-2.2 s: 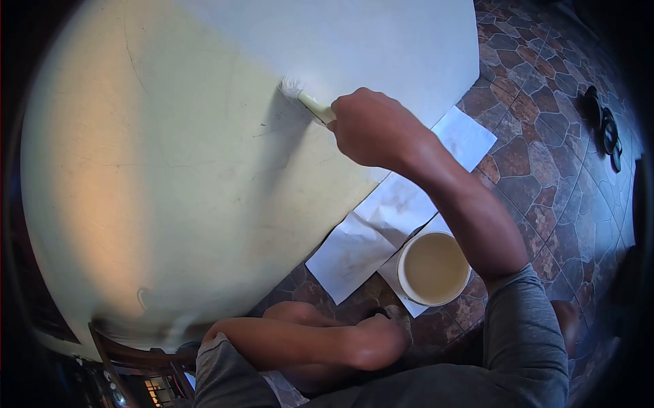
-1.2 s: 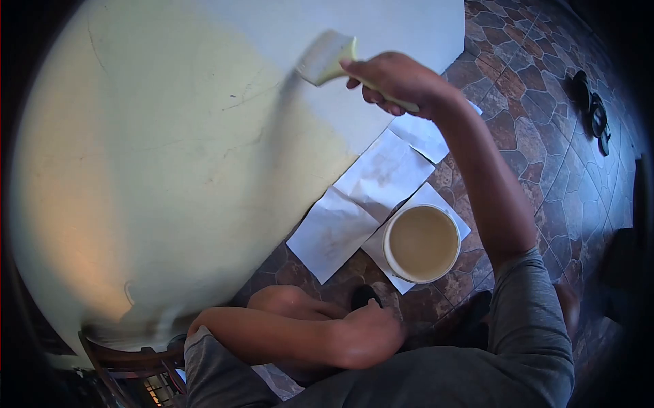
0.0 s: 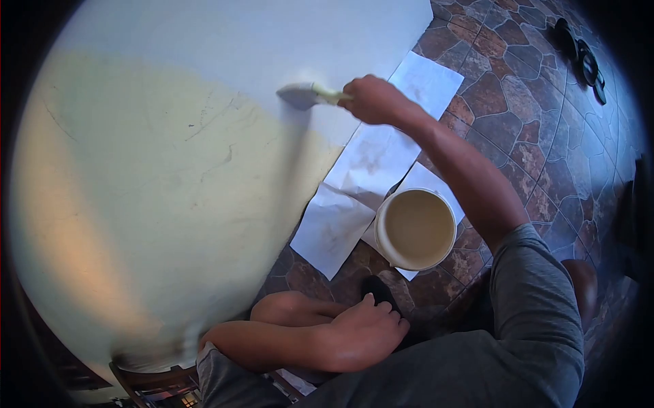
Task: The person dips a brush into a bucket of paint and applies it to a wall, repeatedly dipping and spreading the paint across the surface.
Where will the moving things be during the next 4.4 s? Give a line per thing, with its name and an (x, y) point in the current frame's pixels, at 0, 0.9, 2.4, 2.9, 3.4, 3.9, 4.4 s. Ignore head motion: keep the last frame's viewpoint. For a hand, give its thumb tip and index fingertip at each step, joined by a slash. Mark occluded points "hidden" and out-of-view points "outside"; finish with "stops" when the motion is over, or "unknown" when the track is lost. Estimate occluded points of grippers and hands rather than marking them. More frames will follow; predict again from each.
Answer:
wide paintbrush with pale yellow handle: (319, 95) (363, 46) (367, 42) (339, 69) (299, 123) (368, 18) (291, 84)
left hand: (382, 340)/(390, 326) (381, 335)/(389, 318) (376, 357)/(390, 342) (381, 354)/(378, 346) (379, 350)/(380, 341) (378, 351)/(376, 342) (386, 355)/(383, 347)
right hand: (344, 103)/(352, 103) (378, 65)/(381, 67) (372, 65)/(380, 67) (356, 83)/(367, 81) (321, 132)/(328, 128) (369, 43)/(378, 43) (313, 94)/(324, 88)

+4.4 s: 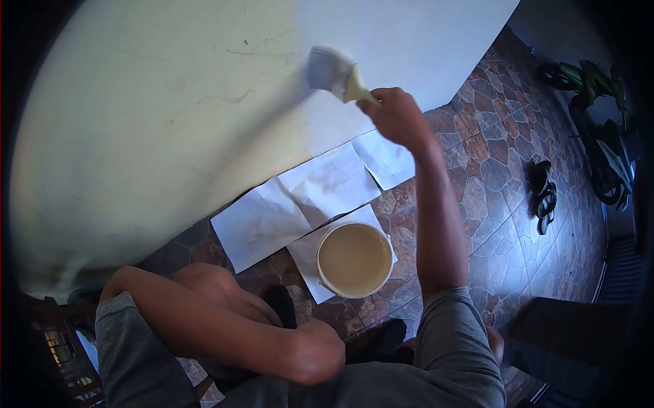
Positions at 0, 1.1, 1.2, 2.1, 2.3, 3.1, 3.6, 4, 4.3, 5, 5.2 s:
wide paintbrush with pale yellow handle: (348, 83) (443, 67) (401, 58) (394, 25) outside (362, 115) (364, 76) (363, 125) (391, 101) (382, 90) (368, 101)
left hand: (315, 366)/(311, 357) (308, 351)/(307, 349) (305, 345)/(304, 345) (307, 351)/(307, 344) (308, 344)/(310, 334) (320, 341)/(322, 333) (326, 331)/(327, 324) (320, 336)/(326, 324) (318, 338)/(323, 326) (315, 338)/(321, 327) (311, 340)/(318, 328)
right hand: (362, 104)/(367, 105) (430, 86)/(434, 89) (412, 85)/(416, 87) (402, 40)/(390, 68) (417, 11)/(391, 42) (359, 123)/(361, 142) (365, 90)/(354, 105) (371, 136)/(370, 150) (391, 123)/(389, 127) (394, 114)/(396, 118) (421, 115)/(421, 122)

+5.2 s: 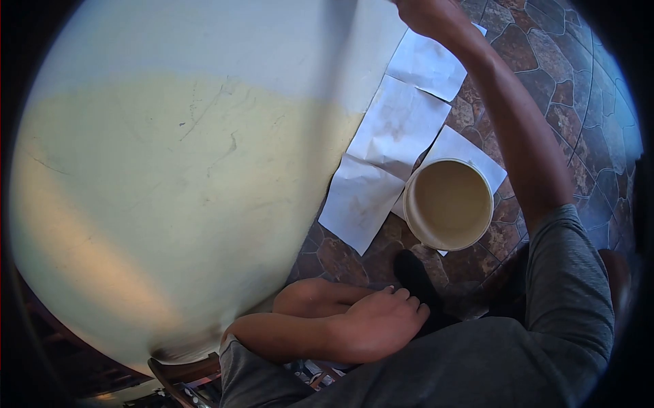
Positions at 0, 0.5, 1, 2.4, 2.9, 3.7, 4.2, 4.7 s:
wide paintbrush with pale yellow handle: (333, 42) (333, 91) (367, 40) (389, 55) (366, 102) (384, 87) (383, 70) (431, 14)
left hand: (401, 327)/(411, 310) (405, 326)/(418, 306) (409, 319)/(424, 297) (405, 327)/(410, 312) (411, 326)/(417, 308) (403, 324)/(417, 303) stops
right hand: (397, 6)/(407, 12) (369, 101)/(376, 100) (391, 52)/(397, 52) (400, 74)/(405, 75) (392, 109)/(393, 107) (403, 97)/(404, 96) (406, 76)/(408, 73) (437, 31)/(442, 32)

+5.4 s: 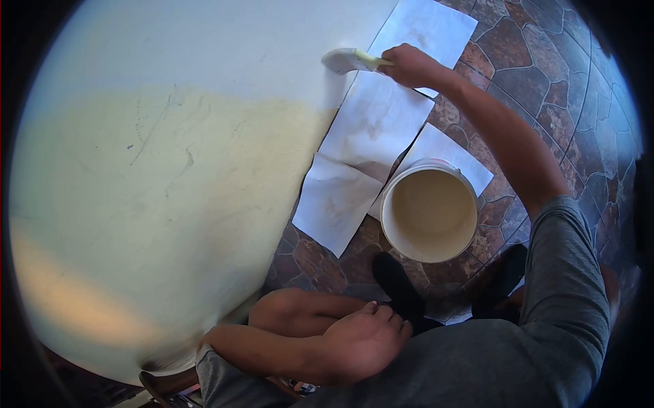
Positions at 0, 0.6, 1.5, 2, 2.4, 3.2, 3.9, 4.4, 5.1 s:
wide paintbrush with pale yellow handle: (361, 60) (284, 65) (527, 124) hidden hidden hidden hidden hidden (473, 370)
left hand: (385, 345)/(400, 322) (391, 343)/(396, 328) (405, 399)/(407, 387) unknown
right hand: (380, 72)/(386, 71) (294, 80)/(310, 98) (536, 157)/(539, 164) unknown

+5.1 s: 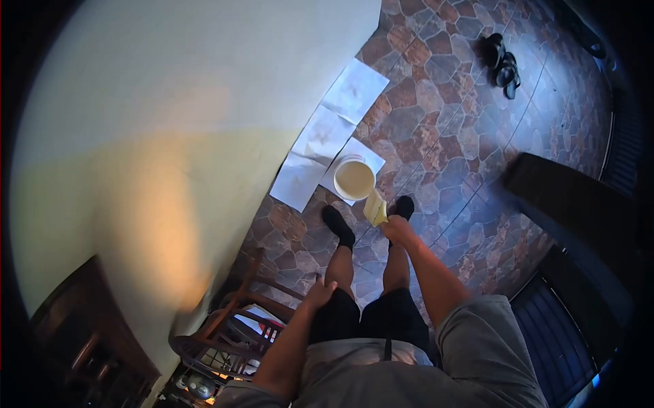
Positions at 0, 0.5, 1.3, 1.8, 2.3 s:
wide paintbrush with pale yellow handle: (377, 211) (360, 181) (356, 178) (360, 182) (365, 188)
left hand: (334, 282)/(324, 274) (345, 282)/(336, 272) stops
right hand: (382, 223)/(387, 230) (359, 189)/(360, 198) (357, 186)/(356, 194) (361, 193)/(363, 199) (368, 196)/(371, 203)

